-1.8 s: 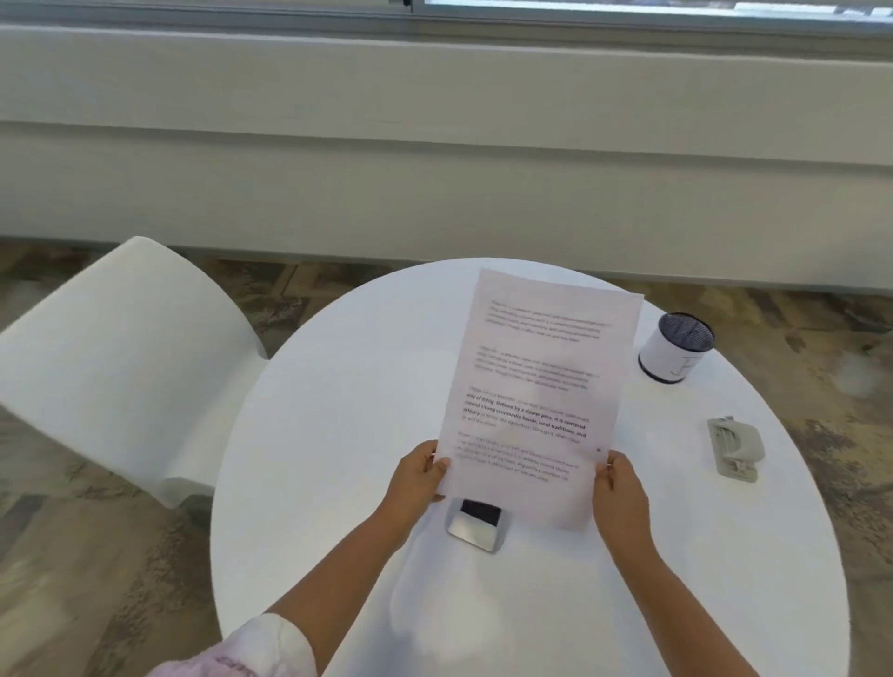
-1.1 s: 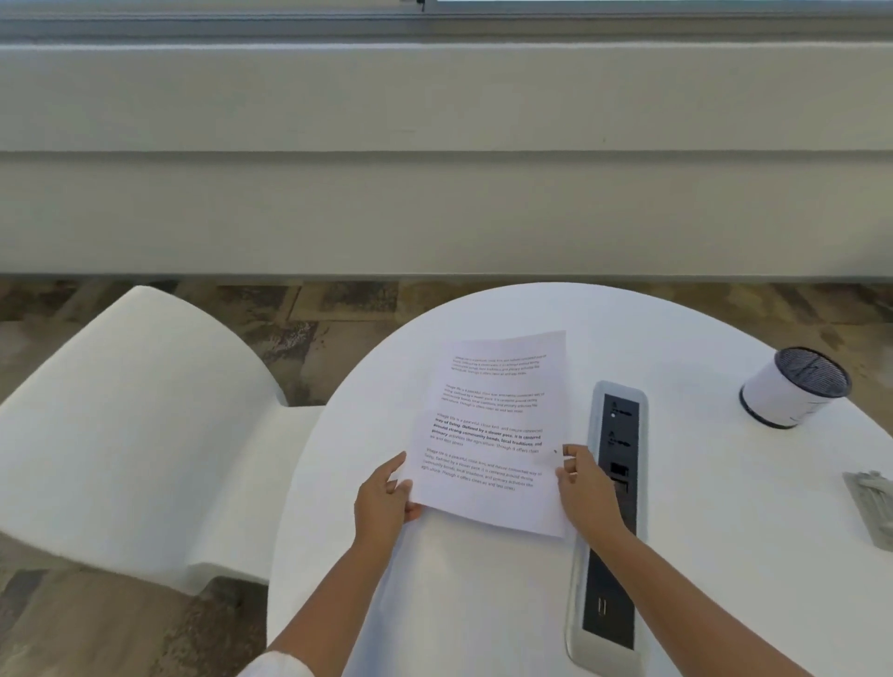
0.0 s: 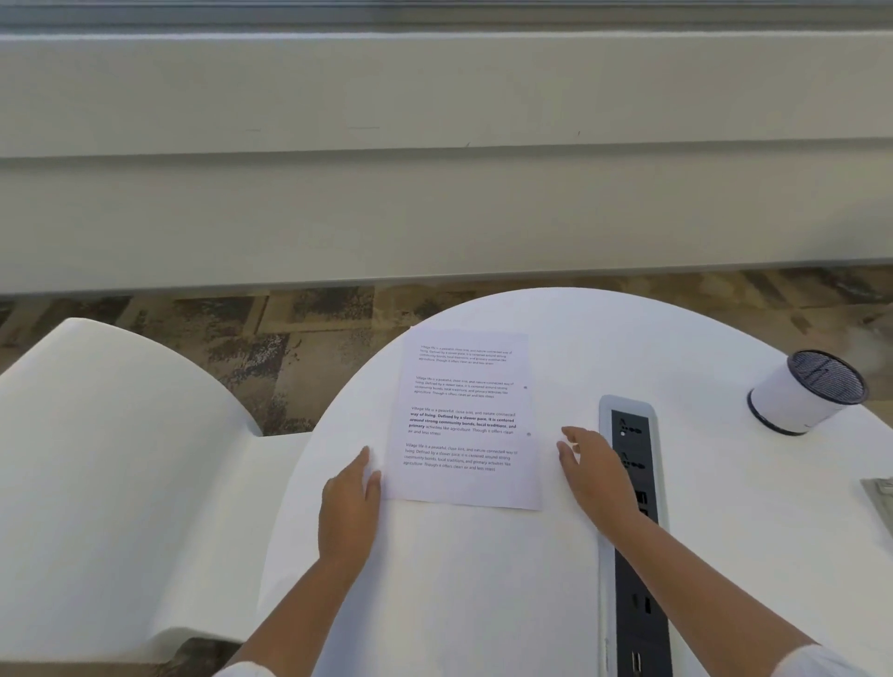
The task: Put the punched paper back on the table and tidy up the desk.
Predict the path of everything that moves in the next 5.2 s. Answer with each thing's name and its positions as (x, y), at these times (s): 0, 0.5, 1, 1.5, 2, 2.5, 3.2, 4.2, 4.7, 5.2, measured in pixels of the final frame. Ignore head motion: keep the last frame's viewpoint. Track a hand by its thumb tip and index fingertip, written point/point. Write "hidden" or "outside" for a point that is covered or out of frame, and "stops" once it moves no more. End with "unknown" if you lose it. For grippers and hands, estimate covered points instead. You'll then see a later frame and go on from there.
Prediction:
left hand: (375, 472)/(363, 448) (476, 467)/(433, 399) (597, 480)/(545, 389) (813, 584)/(731, 463) (804, 632)/(762, 547) (714, 635)/(674, 566) (695, 636)/(642, 573) (687, 634)/(641, 571) (684, 635)/(639, 579) (683, 634)/(640, 581)
right hand: (563, 441)/(564, 426) (602, 449)/(635, 393) (737, 498)/(784, 423) outside outside (891, 640)/outside (890, 589)/(883, 574) (881, 573)/(870, 576) (865, 560)/(857, 562) (870, 384)/(883, 393)

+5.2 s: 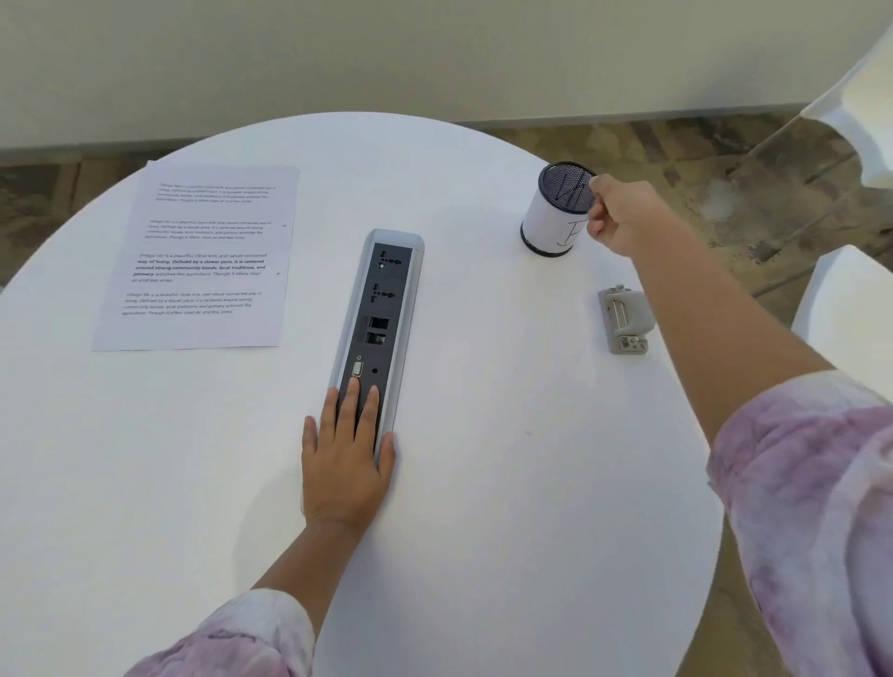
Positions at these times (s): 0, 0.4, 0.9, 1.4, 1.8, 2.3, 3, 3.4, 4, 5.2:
right hand: (590, 188)/(593, 194) (591, 190)/(597, 194) (560, 243)/(568, 236) (518, 377)/(521, 371) (517, 372)/(518, 371) (528, 362)/(527, 366) (569, 258)/(564, 268) (591, 172)/(591, 181) (548, 261)/(546, 254) (523, 362)/(522, 367)

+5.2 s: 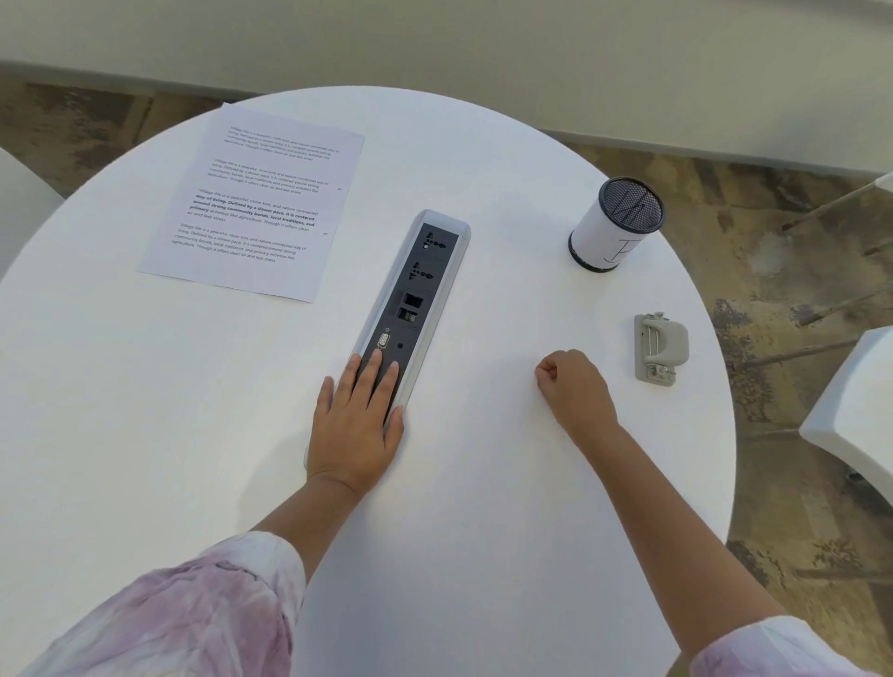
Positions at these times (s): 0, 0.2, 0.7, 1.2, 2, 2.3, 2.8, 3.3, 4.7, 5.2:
right hand: (547, 369)/(545, 374) (568, 345)/(565, 350) (654, 190)/(648, 195) (655, 194)/(659, 198) (547, 426)/(554, 414) (539, 442)/(544, 429) (545, 435)/(542, 436) (565, 420)/(554, 422) (685, 195)/(685, 198) (651, 192)/(649, 201)

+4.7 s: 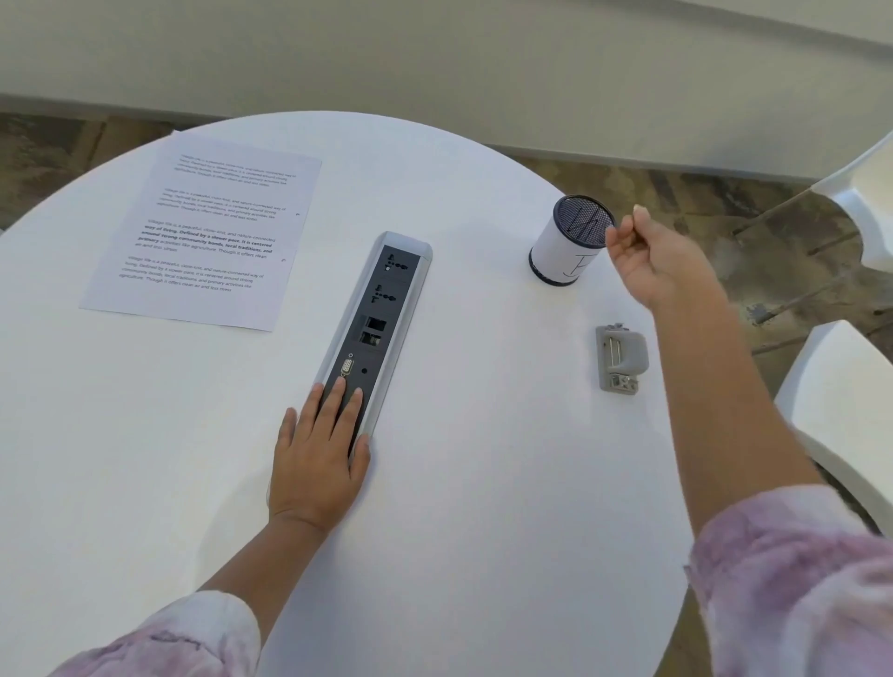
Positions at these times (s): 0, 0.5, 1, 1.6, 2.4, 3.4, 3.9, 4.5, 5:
right hand: (631, 212)/(630, 216) (601, 209)/(600, 217) (540, 378)/(533, 373) (516, 450)/(518, 444) (519, 439)/(517, 446) (520, 451)/(518, 448) (523, 447)/(519, 451) (524, 436)/(524, 451) (604, 252)/(602, 259)

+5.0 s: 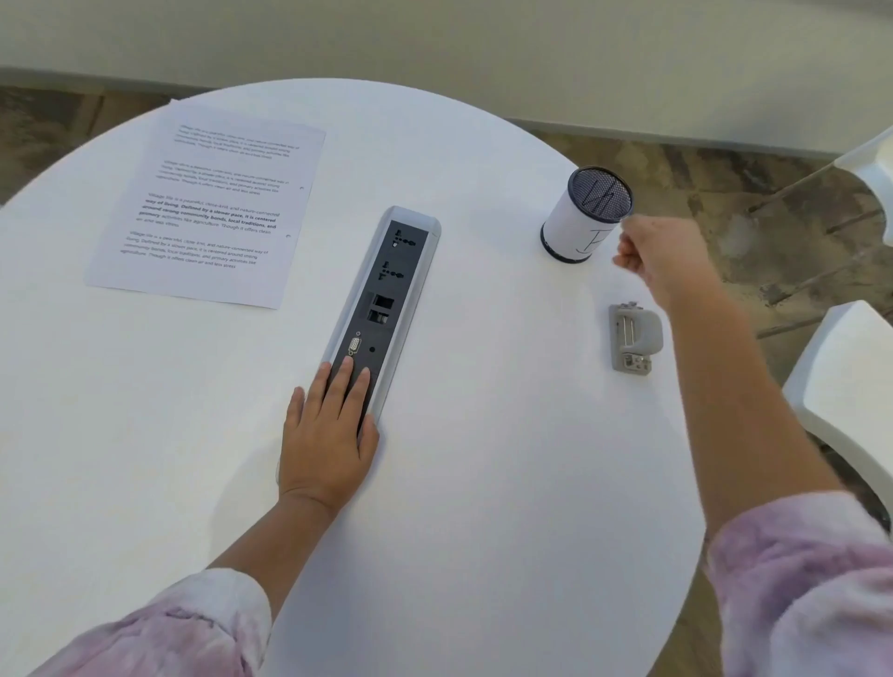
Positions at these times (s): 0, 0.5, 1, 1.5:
left hand: (365, 412)/(360, 380) (363, 411)/(360, 378) (393, 415)/(364, 377) (319, 440)/(313, 388)
right hand: (622, 226)/(620, 233) (635, 177)/(625, 182) (555, 295)/(562, 283) (474, 443)/(525, 415)

